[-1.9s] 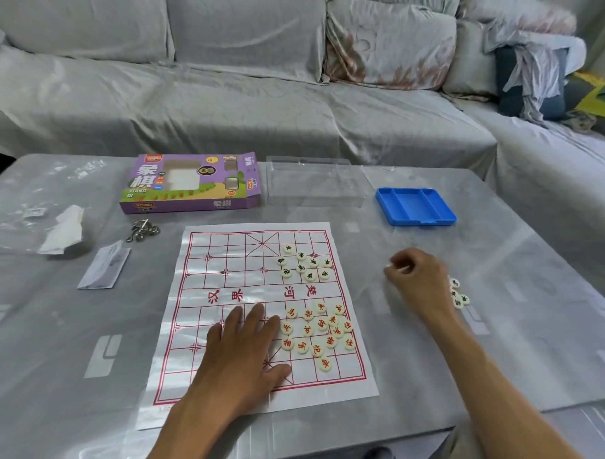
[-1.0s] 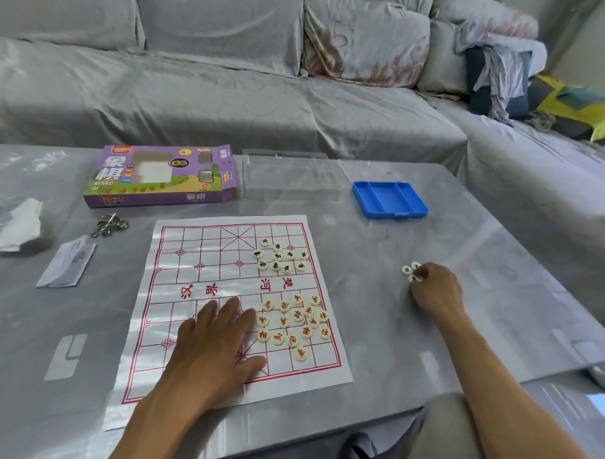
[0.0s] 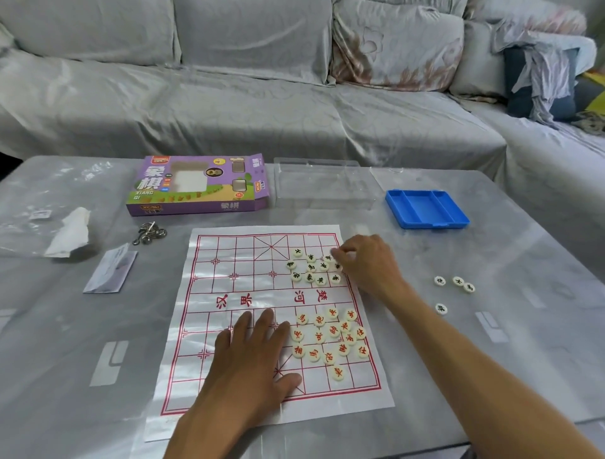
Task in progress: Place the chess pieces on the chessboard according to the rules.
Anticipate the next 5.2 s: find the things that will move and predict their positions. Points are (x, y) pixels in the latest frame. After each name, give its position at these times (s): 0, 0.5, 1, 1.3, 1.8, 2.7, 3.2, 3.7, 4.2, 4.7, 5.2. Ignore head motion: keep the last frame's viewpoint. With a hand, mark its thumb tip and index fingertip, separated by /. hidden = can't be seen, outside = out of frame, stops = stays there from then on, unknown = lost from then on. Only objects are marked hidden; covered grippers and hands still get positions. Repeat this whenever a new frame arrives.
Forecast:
round chess piece with black character: (423, 282) (396, 279) (339, 281) (343, 281) (343, 281) hidden hidden hidden hidden hidden hidden
round chess piece with black character: (441, 309) (441, 309) (441, 309) (447, 311) (454, 313) (371, 278) (367, 276) (370, 271) (360, 277) hidden hidden
round chess piece with black character: (440, 281) (440, 281) (440, 281) (440, 281) (440, 281) (440, 281) (440, 281) (440, 281) (440, 281) (435, 274) (345, 281)
right hand: (335, 248)/(339, 255) (392, 281)/(386, 276) (335, 283)/(333, 280) (408, 280)/(406, 279) (443, 317)/(442, 311) (338, 286)/(337, 273) (341, 285)/(340, 260) (353, 277)/(345, 267) (340, 286)/(329, 284) (425, 278)/(418, 274) (336, 285)/(336, 283)

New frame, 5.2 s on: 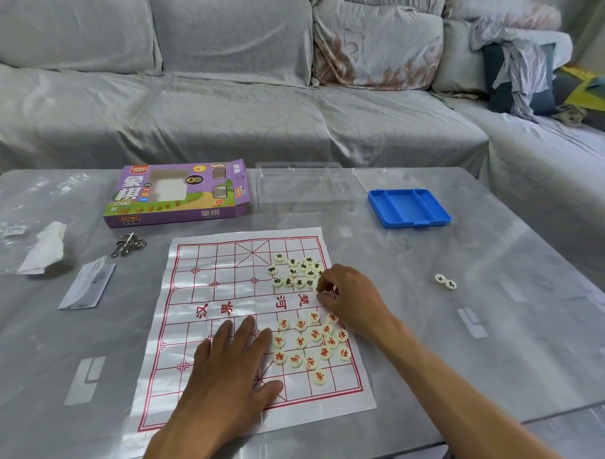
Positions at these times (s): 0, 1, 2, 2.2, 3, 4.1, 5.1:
round chess piece with black character: (440, 279) hidden (317, 286) stops
round chess piece with black character: (451, 284) hidden (330, 275) (321, 274) hidden hidden hidden
left hand: (287, 376)/(274, 321) (284, 371)/(272, 318) (285, 380)/(272, 322) (285, 372)/(275, 318) (273, 368)/(258, 309) (219, 397)/(218, 327) (234, 403)/(245, 333)
right hand: (316, 289)/(318, 287) (425, 273)/(428, 256) (321, 282)/(319, 269) (313, 292)/(319, 291) (336, 296)/(334, 293) (273, 353)/(301, 293) (306, 372)/(311, 350)

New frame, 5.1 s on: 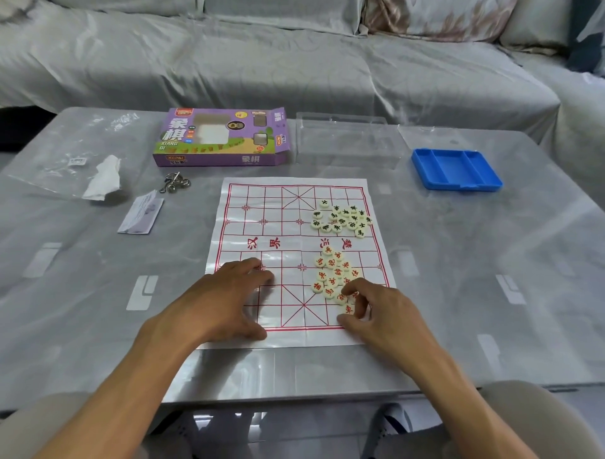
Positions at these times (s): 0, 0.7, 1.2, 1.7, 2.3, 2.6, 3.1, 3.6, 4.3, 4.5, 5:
round chess piece with red character: hidden hidden hidden hidden (347, 275) (327, 335) (330, 352) (236, 284) (218, 280) stops
left hand: (270, 327)/(281, 269) (264, 325)/(277, 277) (263, 321)/(278, 272) (244, 305)/(245, 245) (263, 312)/(260, 245) (265, 324)/(260, 252) (259, 343)/(256, 265) (218, 318)/(219, 248) (214, 324)/(218, 253) stops
right hand: (337, 311)/(342, 292) (332, 290)/(343, 266) (330, 271)/(322, 259) (321, 279)/(313, 267) (339, 282)/(341, 269) (321, 348)/(326, 336) (320, 373)/(330, 356) (218, 284)/(228, 272) (202, 276)/(213, 259) (301, 282)/(302, 276) (322, 269)/(316, 265)

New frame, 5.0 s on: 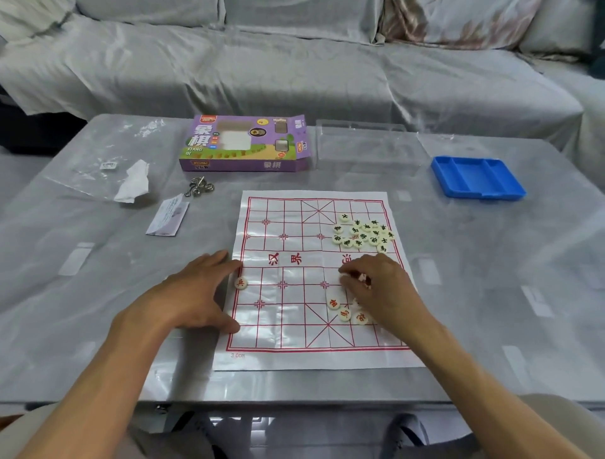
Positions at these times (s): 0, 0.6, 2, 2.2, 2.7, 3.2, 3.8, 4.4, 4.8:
round chess piece with red character: hidden (365, 281) (290, 288) (283, 283) stops
round chess piece with red character: (370, 273) (370, 273) (370, 273) (370, 273) (368, 274) (367, 274) (326, 284) stops
right hand: (344, 275)/(338, 271) (363, 282)/(358, 272) (288, 289)/(281, 279) (282, 286)/(275, 277) (313, 280)/(309, 261) (361, 273)/(370, 269) (323, 288)/(324, 275) (384, 274)/(369, 262) (372, 282)/(358, 279)

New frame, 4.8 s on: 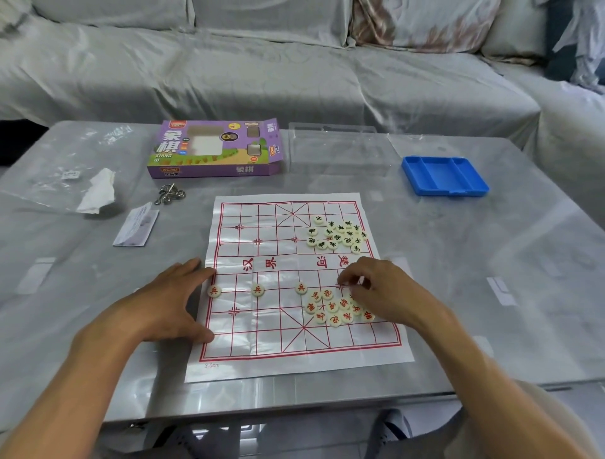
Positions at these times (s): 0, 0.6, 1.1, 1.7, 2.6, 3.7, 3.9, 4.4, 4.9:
round chess piece with red character: hidden hidden (377, 308) (368, 311) (365, 319) (345, 279) (342, 283) stops
right hand: (345, 282)/(332, 280) (348, 282)/(326, 281) (369, 322)/(369, 300) (355, 334)/(353, 305) (348, 330)/(362, 316) (342, 281)/(338, 267) (338, 285)/(335, 271) (342, 282)/(343, 266) (332, 336)/(332, 310)

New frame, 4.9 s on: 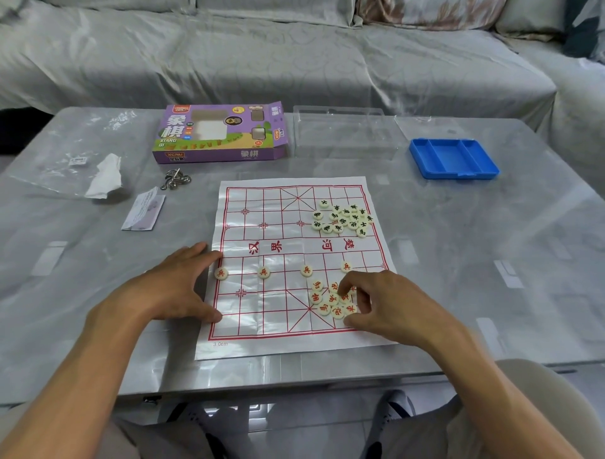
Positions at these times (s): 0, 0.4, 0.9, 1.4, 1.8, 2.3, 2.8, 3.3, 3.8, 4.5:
round chess piece with red character: (334, 298) (335, 298) (334, 297) (330, 296) (327, 294) (374, 261) (384, 263) hidden hidden (384, 263)
right hand: (337, 316)/(337, 291) (334, 295)/(322, 289) (329, 297)/(327, 285) (329, 294)/(325, 286) (318, 294)/(325, 284) (366, 262)/(373, 256) (376, 263)/(385, 258) (340, 281)/(344, 265) (334, 284)/(336, 275) (309, 296)/(306, 287)

